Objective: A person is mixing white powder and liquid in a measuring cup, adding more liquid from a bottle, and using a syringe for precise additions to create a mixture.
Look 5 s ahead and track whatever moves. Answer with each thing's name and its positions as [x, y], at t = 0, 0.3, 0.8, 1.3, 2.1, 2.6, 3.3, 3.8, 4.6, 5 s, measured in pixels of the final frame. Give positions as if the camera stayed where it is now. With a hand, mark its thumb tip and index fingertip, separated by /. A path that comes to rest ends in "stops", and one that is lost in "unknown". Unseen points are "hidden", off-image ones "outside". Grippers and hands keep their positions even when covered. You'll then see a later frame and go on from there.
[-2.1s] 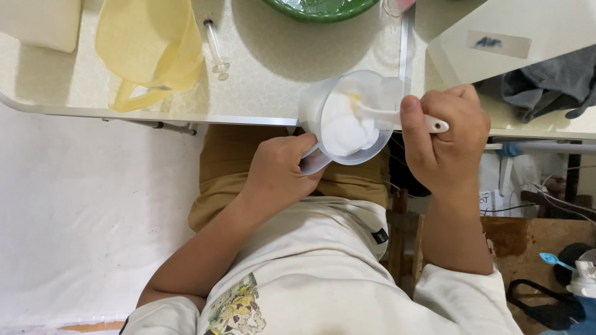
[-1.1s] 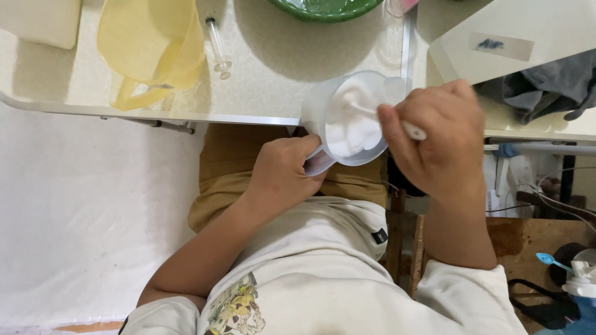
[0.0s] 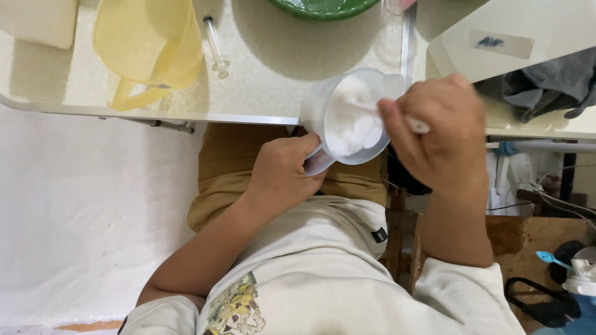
white spatula with yellow tip: [378, 113] [370, 121] [364, 114] [356, 112] [351, 125] [359, 110] [377, 107] [374, 120] [375, 103] [364, 133]
left hand: [319, 165]/[313, 161] [320, 166]/[315, 161] [320, 167]/[314, 161] [319, 166]/[315, 159] [325, 160]/[319, 150] [327, 160]/[318, 152] [323, 161]/[313, 157] [325, 162]/[314, 156] stops
right hand: [381, 101]/[397, 131] [368, 111]/[389, 141] [368, 100]/[386, 131] [367, 95]/[382, 128] [349, 112]/[371, 139] [357, 97]/[376, 129] [384, 82]/[397, 112] [373, 96]/[391, 123] [379, 82]/[400, 116] [358, 122]/[380, 141]

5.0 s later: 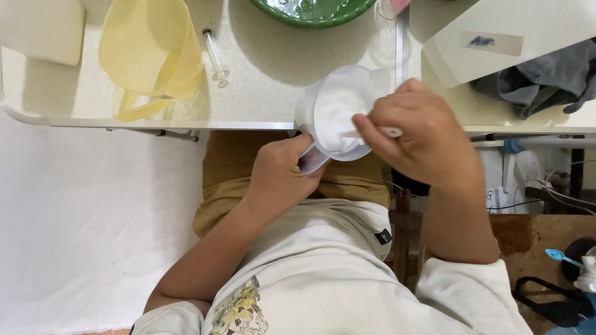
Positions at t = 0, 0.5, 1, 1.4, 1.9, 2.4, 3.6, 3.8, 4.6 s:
clear plastic measuring cup: [342, 113] [348, 106] [339, 86] [331, 81] stops
white spatula with yellow tip: [359, 134] [389, 127] [384, 97] [371, 93] stops
clear plastic syringe: [215, 57] [215, 57] [215, 57] [215, 57] [215, 57] [220, 37] [177, 118] [166, 133] [240, 145]
left hand: [323, 162]/[314, 155] [325, 148]/[313, 142] [328, 141]/[313, 130] [329, 137]/[314, 127] [242, 76]/[224, 62] [228, 78]/[220, 46] [201, 161]/[198, 116] [208, 168]/[189, 129] [238, 191]/[209, 132]
right hand: [356, 123]/[378, 141] [411, 110]/[417, 140] [393, 83]/[403, 105] [543, 49]/[582, 65] [552, 107]/[571, 91] [556, 167]/[535, 149] [248, 177]/[241, 144] [250, 169]/[269, 182] [276, 161]/[267, 159]

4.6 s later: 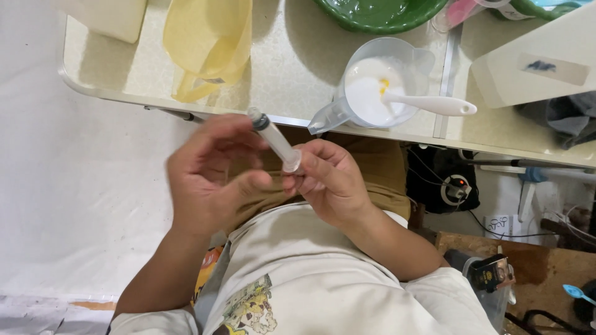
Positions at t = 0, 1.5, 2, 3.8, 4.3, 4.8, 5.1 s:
clear plastic syringe: [275, 140] [461, 145] [505, 154] [510, 150] [505, 150] [506, 146] [504, 144]
yellow plastic pitcher: [208, 39] [248, 81] [301, 49] hidden hidden hidden [439, 32]
left hand: [273, 186]/[251, 125] [218, 133]/[208, 128] [254, 86]/[230, 55] unknown
right hand: [309, 160]/[300, 157] [464, 166]/[453, 149] [504, 174]/[498, 160] [511, 171]/[502, 180] [512, 171]/[502, 185] [513, 168]/[503, 183] [512, 168]/[501, 174]

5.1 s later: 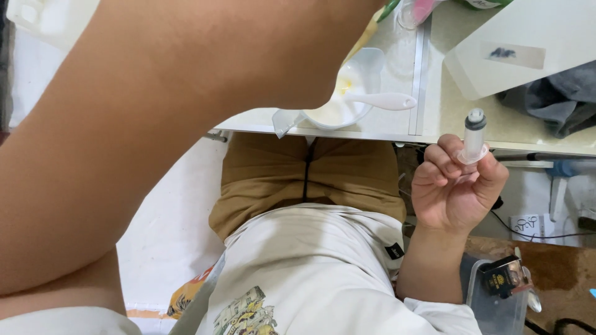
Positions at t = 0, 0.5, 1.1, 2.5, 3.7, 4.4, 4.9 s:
clear plastic measuring cup: [345, 94] [345, 94] [345, 94] [345, 94] [345, 83] stops
white spatula with yellow tip: [374, 99] [374, 99] [374, 99] [374, 99] [370, 81] stops
clear plastic syringe: [474, 137] [488, 137] [459, 157] [216, 61] stops
yellow plastic pitcher: [369, 33] [321, 40] [260, 39] [125, 56] stops
left hand: [308, 61]/[343, 32] [271, 46]/[280, 47] [201, 77]/[228, 14] [224, 113]/[203, 135] [345, 133]/[329, 114] stops
right hand: [488, 161]/[477, 167] [501, 161]/[489, 176] [492, 191]/[501, 174] [419, 171]/[405, 193] [407, 60]/[408, 85] [409, 58]/[411, 87] [411, 57]/[412, 87]

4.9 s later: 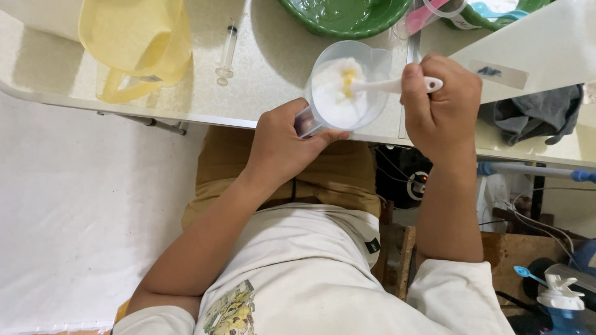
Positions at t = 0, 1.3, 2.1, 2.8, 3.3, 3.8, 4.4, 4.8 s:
white spatula with yellow tip: [387, 86] [384, 105] [377, 117] [385, 92] [378, 118] [362, 113] [359, 117] [383, 113]
left hand: [344, 137]/[325, 119] [346, 144]/[319, 137] stops
right hand: [410, 66]/[408, 95] [391, 88]/[402, 109] [374, 104]/[388, 126] [391, 72]/[401, 96] [377, 106]/[393, 127] [358, 101]/[376, 123] [356, 106]/[371, 128] [388, 95]/[395, 116]

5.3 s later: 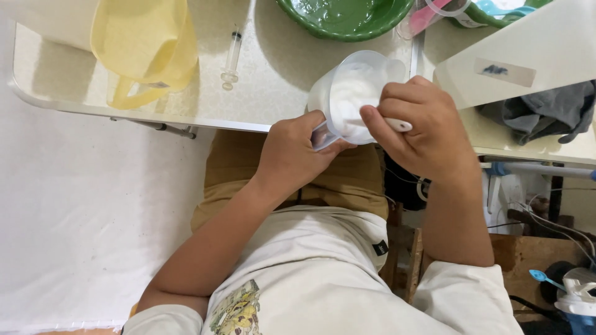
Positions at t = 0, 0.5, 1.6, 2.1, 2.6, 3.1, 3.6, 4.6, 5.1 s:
clear plastic measuring cup: [355, 97] [353, 98] [356, 99] [357, 99] [357, 98] [357, 99] [357, 100] [356, 113] [412, 235]
white spatula with yellow tip: [367, 123] [375, 95] [395, 105] [393, 94] [386, 113] [398, 110] [401, 92] [393, 122] [425, 297]
left hand: [346, 146]/[328, 135] [346, 146]/[325, 137] [345, 146]/[321, 139] [345, 146]/[321, 139] [348, 146]/[325, 139] [347, 147]/[328, 136] [344, 146]/[322, 140] [341, 151]/[318, 148] [327, 281]/[308, 267]
right hand: [364, 109]/[383, 130] [376, 80]/[392, 106] [407, 87]/[405, 113] [410, 76]/[410, 107] [392, 95]/[403, 124] [412, 87]/[413, 119] [415, 71]/[415, 102] [402, 109]/[408, 134] [461, 267]/[450, 269]

